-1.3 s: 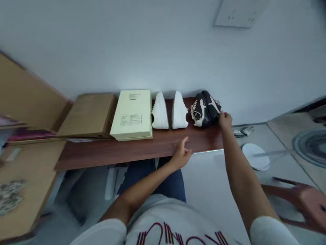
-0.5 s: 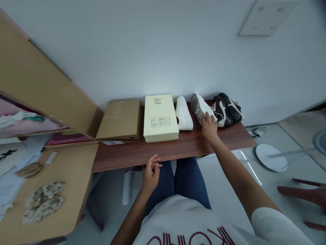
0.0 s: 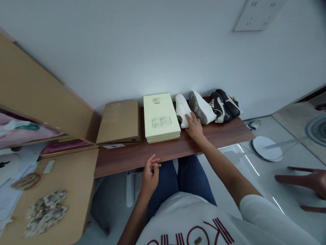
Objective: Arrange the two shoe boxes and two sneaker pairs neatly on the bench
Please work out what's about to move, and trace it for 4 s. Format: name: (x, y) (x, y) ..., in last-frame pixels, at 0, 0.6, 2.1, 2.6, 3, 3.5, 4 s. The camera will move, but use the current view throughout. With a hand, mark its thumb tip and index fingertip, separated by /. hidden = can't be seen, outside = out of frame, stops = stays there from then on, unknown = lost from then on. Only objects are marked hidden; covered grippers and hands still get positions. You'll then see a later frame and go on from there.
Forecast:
left hand: (156, 165)/(155, 156) (154, 138)/(147, 131) (132, 168)/(138, 172) (109, 163)/(102, 155) (97, 138)/(94, 132) (95, 132)/(103, 129) (101, 132)/(107, 129)
right hand: (188, 129)/(186, 116) (190, 127)/(191, 115) (161, 157)/(166, 165) (143, 150)/(145, 141) (130, 130)/(139, 118) (129, 126)/(139, 116) (130, 128)/(140, 120)

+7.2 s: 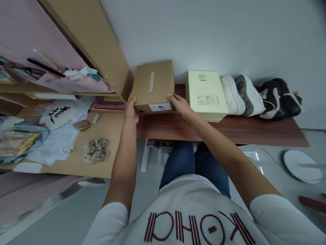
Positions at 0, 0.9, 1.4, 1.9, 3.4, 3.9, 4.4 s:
brown cardboard shoe box: (154, 86) (154, 91) (154, 90) (162, 91) stops
pale yellow shoe box: (206, 95) (206, 95) (206, 95) (206, 95) (206, 95) (197, 87) (201, 89)
right hand: (167, 95)/(167, 96) (168, 100)/(167, 102) (168, 99)/(170, 98) (195, 80)/(195, 78) (213, 100)/(213, 99) (210, 95)/(201, 100) (209, 88)/(201, 85)

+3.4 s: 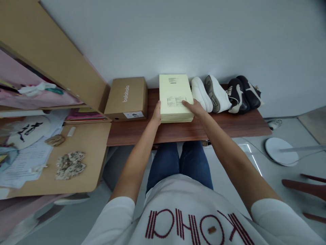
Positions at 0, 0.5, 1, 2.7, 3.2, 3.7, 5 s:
pale yellow shoe box: (176, 97) (164, 91) (167, 93) (171, 93) (169, 94) (167, 98) (165, 98)
left hand: (160, 99)/(170, 101) (154, 93)/(154, 95) (165, 97)/(162, 91) (161, 107)/(160, 107) (160, 106)/(157, 105) (159, 108)/(156, 108) (156, 117)/(146, 111)
right hand: (182, 101)/(184, 100) (178, 97)/(174, 102) (173, 91)/(169, 88) (188, 97)/(183, 99) (181, 104)/(178, 105) (178, 106)/(177, 108) (189, 109)/(188, 106)

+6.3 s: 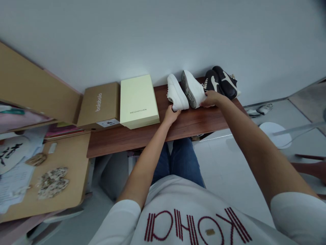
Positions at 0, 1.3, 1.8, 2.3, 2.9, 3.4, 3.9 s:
white sneaker: (177, 93) (171, 94) (168, 92) (166, 94) (167, 95) (166, 95) (166, 92)
white sneaker: (193, 89) hidden (186, 91) (183, 92) stops
left hand: (180, 111)/(176, 106) (178, 107)/(175, 102) (176, 109)/(176, 105) (171, 108)/(173, 106) (171, 108)/(173, 106) (172, 108)/(174, 106) (178, 107)/(177, 99)

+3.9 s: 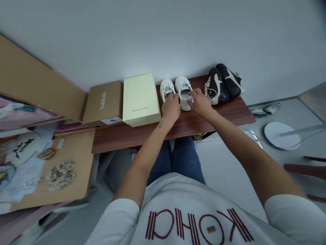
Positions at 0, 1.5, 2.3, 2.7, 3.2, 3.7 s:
black sneaker with white stripe: (216, 86) (210, 84) (209, 84) (208, 83) (206, 81) (206, 87)
black sneaker with white stripe: (230, 81) hidden (223, 82) (222, 81) (223, 80) (222, 84)
left hand: (179, 105)/(178, 98) (216, 103)/(217, 100) (215, 99)/(216, 97) (214, 99)/(215, 96) (217, 96)/(218, 90) (178, 151)/(179, 154)

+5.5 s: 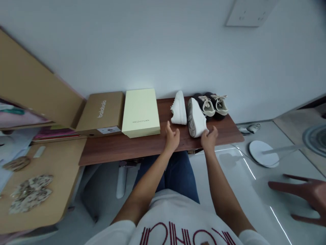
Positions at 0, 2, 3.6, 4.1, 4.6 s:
brown cardboard shoe box: (101, 114) (92, 112) (107, 115) stops
black sneaker with white stripe: (204, 105) (204, 105) (205, 104) (208, 104) (211, 103)
black sneaker with white stripe: (218, 105) (218, 105) (218, 104) (227, 103) (222, 104)
left hand: (174, 132)/(169, 124) (72, 122)/(57, 111) (217, 122)/(217, 115) unknown
right hand: (206, 132)/(212, 127) (121, 127)/(124, 123) (217, 116)/(221, 111) (237, 111)/(235, 112) (231, 112)/(231, 113)

